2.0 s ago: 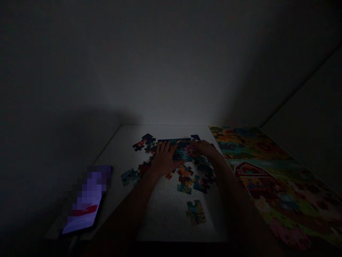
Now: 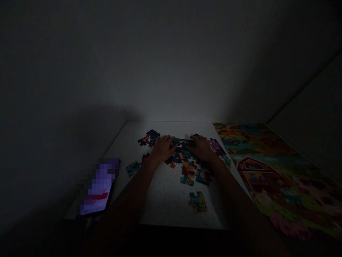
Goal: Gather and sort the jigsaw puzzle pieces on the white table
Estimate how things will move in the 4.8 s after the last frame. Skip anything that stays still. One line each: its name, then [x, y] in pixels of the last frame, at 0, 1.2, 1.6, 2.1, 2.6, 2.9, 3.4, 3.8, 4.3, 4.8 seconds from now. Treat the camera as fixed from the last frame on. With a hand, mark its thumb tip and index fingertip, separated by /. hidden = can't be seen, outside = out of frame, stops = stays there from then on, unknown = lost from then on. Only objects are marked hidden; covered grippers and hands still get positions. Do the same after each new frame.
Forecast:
pile of colorful jigsaw pieces: [182, 155] [181, 158] [183, 160] [184, 161] [183, 160] [182, 160] [179, 158] [182, 158] [178, 148] [175, 146]
left hand: [176, 145]/[175, 138] [176, 149]/[175, 141] [180, 161]/[180, 148] [182, 162]/[181, 152] [182, 156]/[180, 151] [177, 144]/[177, 142] [160, 152]/[160, 146] [171, 187]/[172, 171] [181, 197]/[189, 185] [148, 173]/[145, 162]
right hand: [186, 146]/[190, 137] [182, 151]/[184, 143] [189, 142]/[191, 140] [195, 141]/[193, 138] [193, 167]/[192, 158] [192, 147]/[193, 147] [204, 145]/[203, 139] [201, 183]/[211, 171] [180, 150]/[181, 147] [191, 175]/[194, 162]

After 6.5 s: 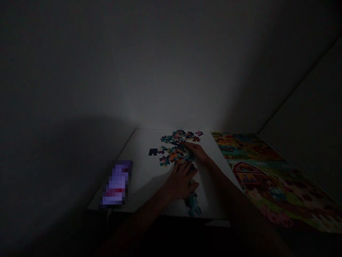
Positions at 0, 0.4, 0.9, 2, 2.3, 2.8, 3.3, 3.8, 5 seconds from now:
pile of colorful jigsaw pieces: [178, 149] [179, 147] [180, 145] [180, 148] [180, 148] [180, 145] [182, 151] [184, 156] [186, 148]
dark blue corner jigsaw piece: [153, 152] [153, 152] [153, 152] [153, 152] [153, 152] [153, 152] [147, 161] [146, 165] [146, 165]
left hand: [198, 186]/[197, 172] [205, 163]/[205, 156] [174, 159]/[173, 152] [203, 166]/[201, 165] [201, 162]/[200, 161] [193, 143]/[192, 147] [169, 154]/[166, 149] [185, 174]/[186, 161] [175, 154]/[172, 147]
right hand: [184, 143]/[182, 144] [191, 195]/[197, 174] [198, 152]/[205, 147] [183, 149]/[187, 141] [182, 148]/[185, 147] [195, 138]/[199, 143] [194, 153]/[204, 148] [187, 144]/[186, 140] [194, 164]/[199, 155]

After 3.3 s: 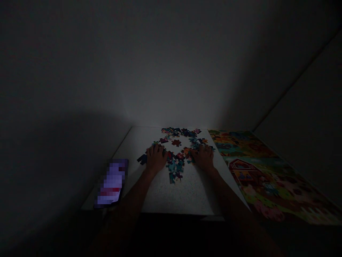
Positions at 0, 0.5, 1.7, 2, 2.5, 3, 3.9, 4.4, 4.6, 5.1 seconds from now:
pile of colorful jigsaw pieces: [179, 148] [181, 154] [183, 146] [183, 142] [183, 142] [181, 140] [177, 144] [174, 143] stops
left hand: [166, 152]/[163, 147] [182, 172]/[182, 159] [172, 152]/[169, 145] [171, 148]/[168, 143] [170, 148]/[167, 143] [171, 148]/[168, 143] [188, 177]/[187, 164] [189, 160]/[188, 154] [184, 154]/[184, 149] [134, 172]/[137, 164]
right hand: [191, 151]/[200, 146] [184, 142]/[183, 138] [191, 161]/[196, 153] [188, 163]/[186, 158] [193, 165]/[186, 156] unknown

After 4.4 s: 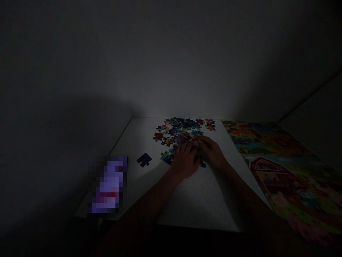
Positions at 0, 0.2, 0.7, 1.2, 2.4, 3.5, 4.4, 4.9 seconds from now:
left hand: [199, 157]/[198, 150] [193, 151]/[193, 143] [133, 174]/[137, 163] [108, 173]/[111, 156] [119, 193]/[106, 176] [129, 212]/[136, 205] [104, 208]/[96, 195] [104, 210]/[91, 202]
right hand: [198, 141]/[194, 139] [194, 156]/[196, 143] [197, 153]/[198, 144] [197, 153]/[198, 144] [192, 155]/[193, 145] [194, 153]/[197, 143] [186, 163]/[189, 148] [186, 163]/[188, 148]

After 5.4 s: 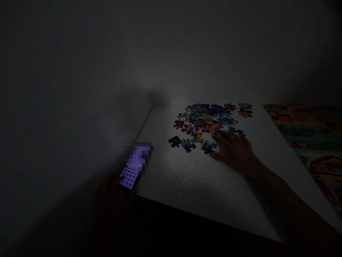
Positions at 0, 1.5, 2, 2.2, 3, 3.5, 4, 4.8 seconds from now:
left hand: [130, 185]/[123, 176] [135, 179]/[133, 166] [132, 182]/[125, 173] [132, 183]/[127, 175] [134, 182]/[124, 176] [133, 183]/[128, 177] [133, 182]/[123, 176] [132, 185]/[125, 182]
right hand: [210, 153]/[213, 137] [212, 153]/[212, 134] [214, 151]/[214, 135] [215, 150]/[215, 136] [219, 146]/[215, 138] stops

